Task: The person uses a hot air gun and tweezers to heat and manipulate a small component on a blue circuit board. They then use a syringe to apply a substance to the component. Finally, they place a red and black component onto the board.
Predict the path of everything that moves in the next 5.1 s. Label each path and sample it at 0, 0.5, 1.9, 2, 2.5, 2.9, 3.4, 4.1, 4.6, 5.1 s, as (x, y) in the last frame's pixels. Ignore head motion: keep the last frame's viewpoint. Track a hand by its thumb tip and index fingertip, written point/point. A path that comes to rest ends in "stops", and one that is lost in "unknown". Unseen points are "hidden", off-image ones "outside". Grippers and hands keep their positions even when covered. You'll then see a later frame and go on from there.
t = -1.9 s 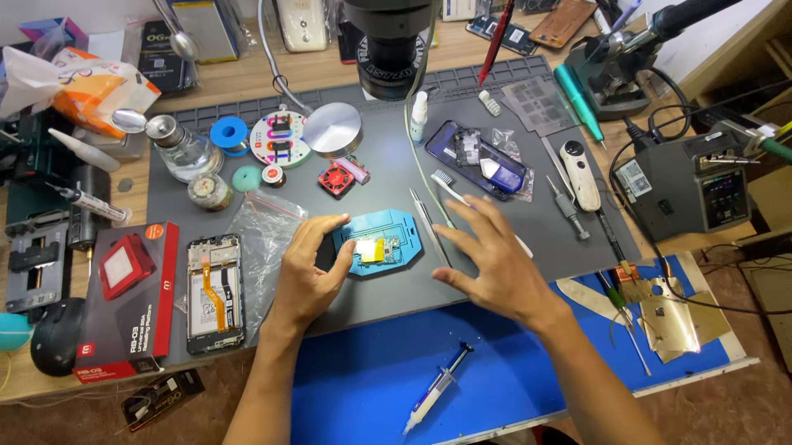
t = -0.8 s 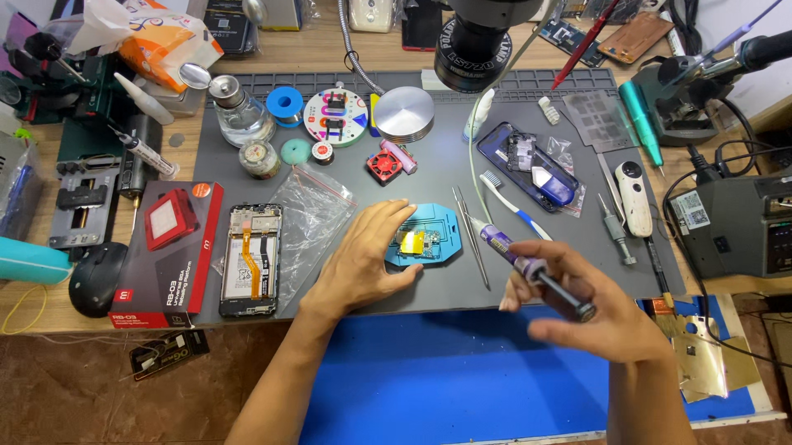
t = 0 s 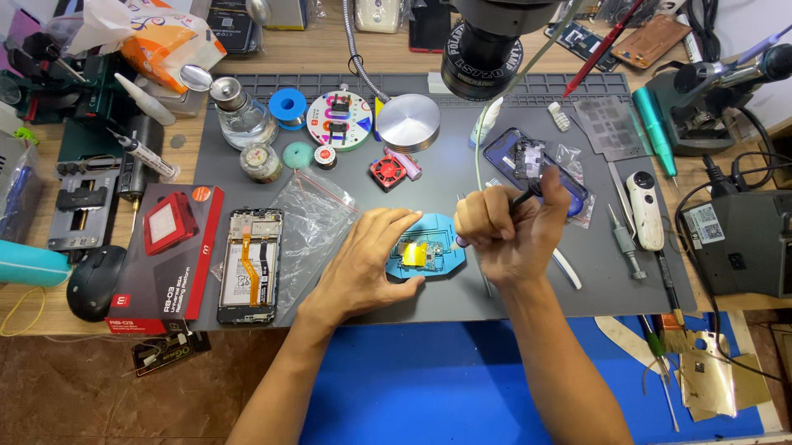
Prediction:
purple-labeled flux syringe: (501, 213) (482, 220) (483, 223) (483, 223) (480, 226) (482, 224) (484, 221) (437, 378) (441, 363) (441, 363)
blue holder with circuit board: (426, 247) (424, 247) (423, 248) (423, 248) (422, 247) (422, 247) (423, 248) (426, 251) (429, 248) (447, 256)
metal tweezers: (484, 279) (484, 279) (484, 279) (484, 279) (484, 279) (484, 279) (484, 279) (484, 279) (484, 279) (591, 269)
left hand: (419, 282)/(421, 216) (421, 283)/(421, 214) (423, 282)/(421, 213) (424, 282)/(421, 213) (423, 282)/(420, 214) (423, 282)/(420, 214) (422, 281)/(422, 213) (408, 278)/(429, 217) (461, 290)/(405, 212) (455, 310)/(451, 216)
right hand: (562, 174)/(513, 233) (529, 179)/(494, 234) (521, 180)/(495, 234) (522, 183)/(495, 235) (514, 186)/(491, 238) (518, 185)/(494, 237) (526, 181)/(495, 234) (415, 398)/(415, 389) (475, 304)/(482, 295) (581, 268)/(586, 274)

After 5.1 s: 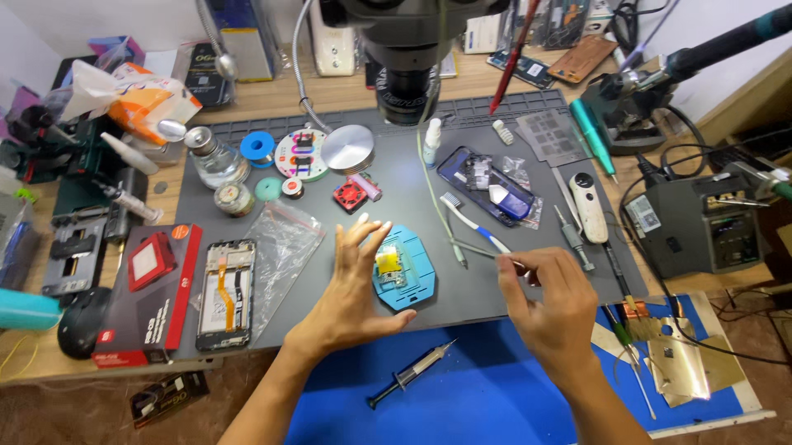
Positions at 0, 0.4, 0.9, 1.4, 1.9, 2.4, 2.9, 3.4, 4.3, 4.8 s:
metal tweezers: (485, 253) (359, 282) (308, 267) (310, 262) (315, 261) (313, 262) (319, 263) stops
black and teal hot air gun: (708, 54) (708, 54) (717, 41) (629, 105) (473, 221) (451, 227) (451, 230) (443, 233) (441, 234) (441, 204)
left hand: (410, 315)/(389, 228) (375, 284)/(383, 275) (310, 261)/(321, 251) (324, 269)/(318, 238) (330, 269)/(327, 238) (329, 270)/(326, 239) (335, 273)/(330, 241) (336, 273)/(334, 246) (339, 274)/(338, 250) (341, 274)/(342, 251)
right hand: (504, 259)/(510, 264) (505, 226)/(515, 192) (695, 52)/(723, 45) unknown

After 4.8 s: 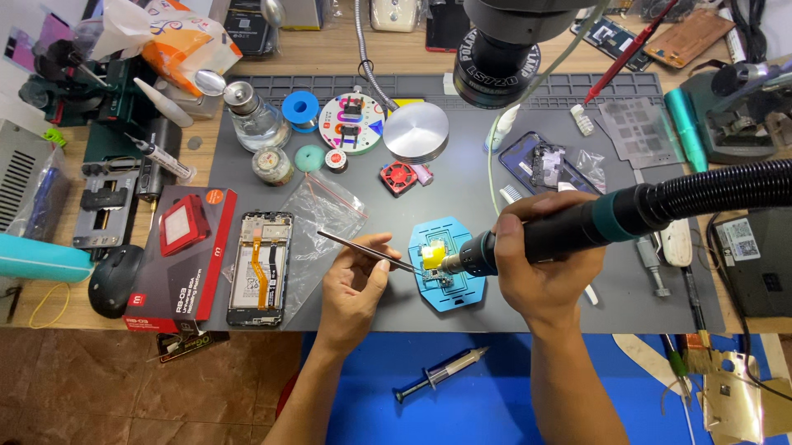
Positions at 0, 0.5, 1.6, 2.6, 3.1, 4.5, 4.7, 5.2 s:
purple-labeled flux syringe: (441, 372) (441, 372) (441, 372) (441, 372) (441, 372) (422, 375) (404, 383) (324, 278)
metal tweezers: (369, 252) (368, 253) (362, 247) (360, 247) (356, 249) (383, 224) stops
black and teal hot air gun: (557, 235) (547, 250) (548, 255) (544, 254) (543, 260) (559, 256) stops
left hand: (386, 265)/(390, 240) (386, 265)/(389, 240) (380, 257)/(379, 238) (366, 249)/(373, 239) (357, 245)/(360, 227) (417, 390)/(424, 369) (400, 387)/(402, 374) (288, 276)/(316, 262)
right hand: (503, 213)/(532, 209) (492, 227)/(520, 220) (491, 231)/(519, 230) (489, 231)/(518, 230) (489, 233)/(517, 230) (506, 239)/(541, 230) stops

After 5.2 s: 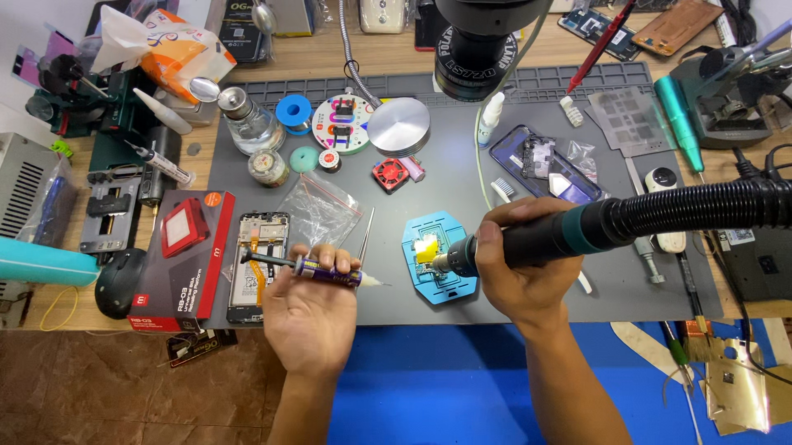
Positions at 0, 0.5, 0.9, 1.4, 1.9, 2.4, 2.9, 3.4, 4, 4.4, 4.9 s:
purple-labeled flux syringe: (316, 271) (353, 253) (363, 252) (368, 254) (370, 255) (371, 255) (373, 257) (373, 259) (373, 261) (372, 264) (334, 256)
left hand: (280, 270)/(307, 255) (271, 246)/(342, 264) (291, 242)/(358, 268) (304, 242)/(366, 270) (306, 243)/(366, 271) (309, 244)/(368, 273) (311, 245)/(369, 274) (311, 247)/(369, 275) (310, 247)/(368, 275) (310, 250)/(368, 278) (254, 262)/(329, 257)

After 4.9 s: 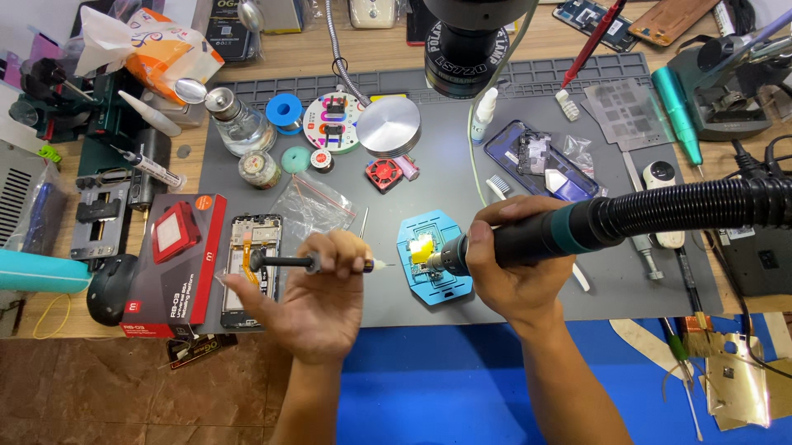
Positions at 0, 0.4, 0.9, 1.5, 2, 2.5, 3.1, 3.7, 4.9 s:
purple-labeled flux syringe: (324, 262) (307, 234) (363, 310) (453, 389) (431, 389) stops
metal tweezers: (364, 222) (364, 222) (364, 222) (364, 222) (358, 246) (339, 241) (339, 239) (343, 248) (345, 253)
black and teal hot air gun: (528, 237) (525, 237) (528, 234) (522, 239) (521, 238) (524, 235) (521, 235) (507, 218) (500, 235)
left hand: (242, 270)/(320, 262) (314, 242)/(313, 218) (381, 321)/(386, 293) (452, 384)/(450, 368) (366, 257)/(354, 243) (345, 245)/(347, 232) (343, 239)/(335, 227) (346, 246)/(337, 227) (362, 252)/(351, 234)
right hand: (474, 220)/(499, 213) (468, 220)/(493, 213) (478, 223)/(510, 212) (470, 227)/(501, 214) (466, 224)/(491, 216) (470, 220)/(495, 212) (468, 217)/(494, 212) (454, 205)/(481, 196) (449, 220)/(473, 210)

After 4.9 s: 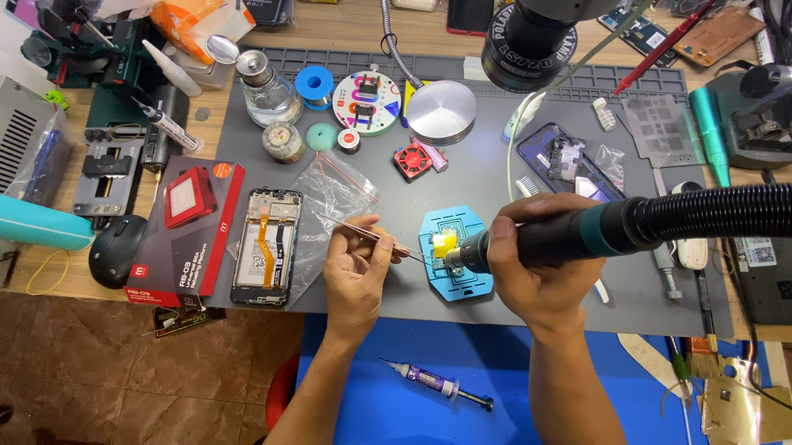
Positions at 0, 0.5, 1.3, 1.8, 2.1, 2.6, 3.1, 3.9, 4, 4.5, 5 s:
black and teal hot air gun: (552, 239) (555, 238) (553, 238) (556, 238) (556, 238) (560, 235) (566, 233) (570, 229) (571, 229) (579, 226) (582, 225)
left hand: (388, 239)/(377, 219) (387, 238)/(379, 224) (379, 235)/(374, 221) (376, 236)/(375, 222) (376, 237)/(375, 223) (381, 237)/(378, 224) (380, 237)/(379, 224) (375, 236)/(384, 229) (371, 234)/(384, 230) (376, 235)/(384, 223) (383, 238)/(386, 217)
right hand: (497, 216)/(526, 210) (501, 218)/(528, 210) (499, 217)/(525, 210) (503, 218)/(529, 210) (501, 217)/(528, 209) (505, 212)/(533, 207) (509, 211)/(539, 206) (513, 207)/(544, 197) (512, 208)/(545, 196) (518, 205)/(567, 180) (528, 199)/(583, 173)

